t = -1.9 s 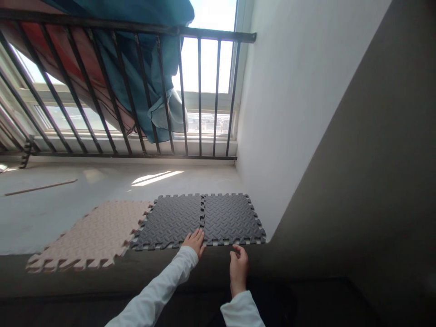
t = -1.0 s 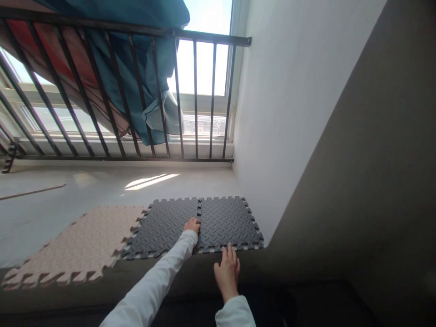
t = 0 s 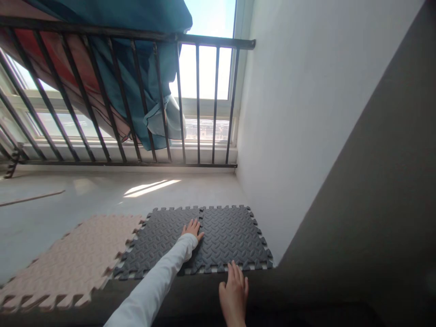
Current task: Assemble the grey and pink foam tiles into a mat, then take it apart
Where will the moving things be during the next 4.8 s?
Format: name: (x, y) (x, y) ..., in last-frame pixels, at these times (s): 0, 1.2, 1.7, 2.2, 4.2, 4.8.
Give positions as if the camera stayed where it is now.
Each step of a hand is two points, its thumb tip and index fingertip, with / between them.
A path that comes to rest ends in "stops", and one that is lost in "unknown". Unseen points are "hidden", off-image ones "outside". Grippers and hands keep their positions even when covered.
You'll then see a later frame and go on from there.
pink foam tile: (75, 257) (75, 257) (78, 256) (79, 252) (221, 194) (221, 192)
left hand: (203, 233)/(199, 223) (208, 217)/(204, 212) (119, 267)/(119, 262) (102, 267)/(98, 276) (168, 249)/(166, 249) (170, 256)/(166, 250)
right hand: (229, 285)/(228, 265) (230, 284)/(228, 264) (228, 284)/(228, 266) (227, 287)/(229, 268) (230, 207)/(229, 209) (231, 204)/(230, 204)

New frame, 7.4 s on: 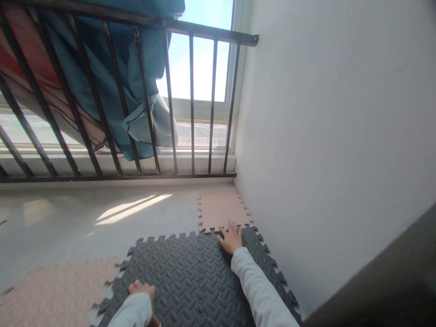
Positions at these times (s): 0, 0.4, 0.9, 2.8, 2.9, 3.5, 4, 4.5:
right hand: (218, 235)/(220, 228) (215, 238)/(217, 229) (207, 239)/(209, 229) (216, 232)/(219, 228) (220, 231)/(225, 225) (235, 230)/(243, 224) (239, 231)/(250, 225) (233, 274)/(240, 257)

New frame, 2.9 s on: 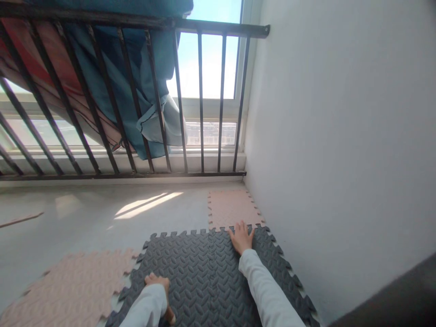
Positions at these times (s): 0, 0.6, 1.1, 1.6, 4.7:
pink foam tile: (76, 289) (76, 289) (76, 289) (76, 289) (186, 213)
left hand: (165, 323)/(163, 282) (169, 325)/(163, 283) (166, 323)/(162, 287) (168, 323)/(165, 278) (209, 231)/(207, 225)
right hand: (230, 229)/(235, 224) (245, 229)/(254, 223) (249, 230)/(261, 224) (244, 273)/(251, 257) (241, 300)/(247, 288)

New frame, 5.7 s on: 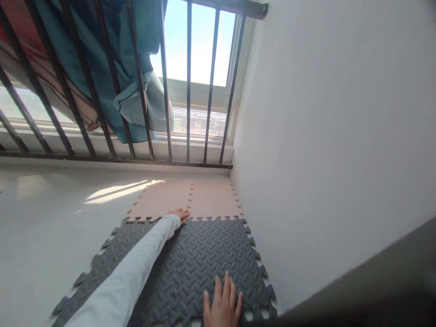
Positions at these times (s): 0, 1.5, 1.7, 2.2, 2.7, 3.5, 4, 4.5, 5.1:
left hand: (186, 222)/(190, 214) (177, 227)/(176, 217) (177, 227)/(176, 218) (171, 227)/(169, 218) (169, 223)/(167, 218) (152, 217)/(155, 216) (152, 221)/(154, 219) (150, 226)/(147, 217) (141, 227)/(138, 218)

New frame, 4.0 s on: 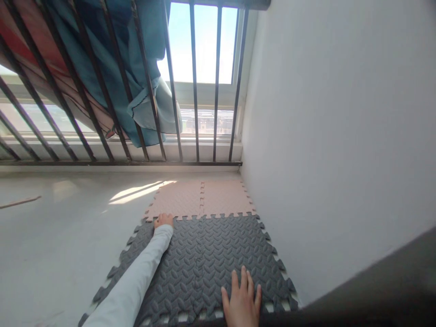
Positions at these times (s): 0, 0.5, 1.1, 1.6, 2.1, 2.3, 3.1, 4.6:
left hand: (169, 218)/(171, 217) (168, 223)/(164, 215) (159, 224)/(156, 216) (157, 226)/(154, 218) (164, 236)/(152, 222) (165, 241)/(153, 223) (165, 246)/(155, 225) (163, 250)/(155, 229)
right hand: (226, 287)/(233, 272) (226, 289)/(233, 272) (227, 290)/(233, 273) (228, 292)/(234, 272) (230, 291)/(234, 272) (226, 280)/(229, 262) (194, 212)/(201, 204) (195, 197)/(201, 192)

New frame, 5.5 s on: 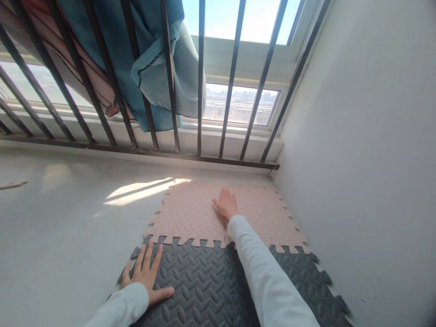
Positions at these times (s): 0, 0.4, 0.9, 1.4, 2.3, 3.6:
grey foam tile: (183, 291) (183, 291) (183, 291) (183, 291) (164, 301) (148, 229)
left hand: (168, 289)/(160, 248) (169, 287)/(160, 247) (171, 278)/(161, 243) outside outside (95, 261)/(105, 227)
right hand: (214, 199)/(222, 190) (218, 202)/(225, 193) outside/(247, 320) outside outside outside

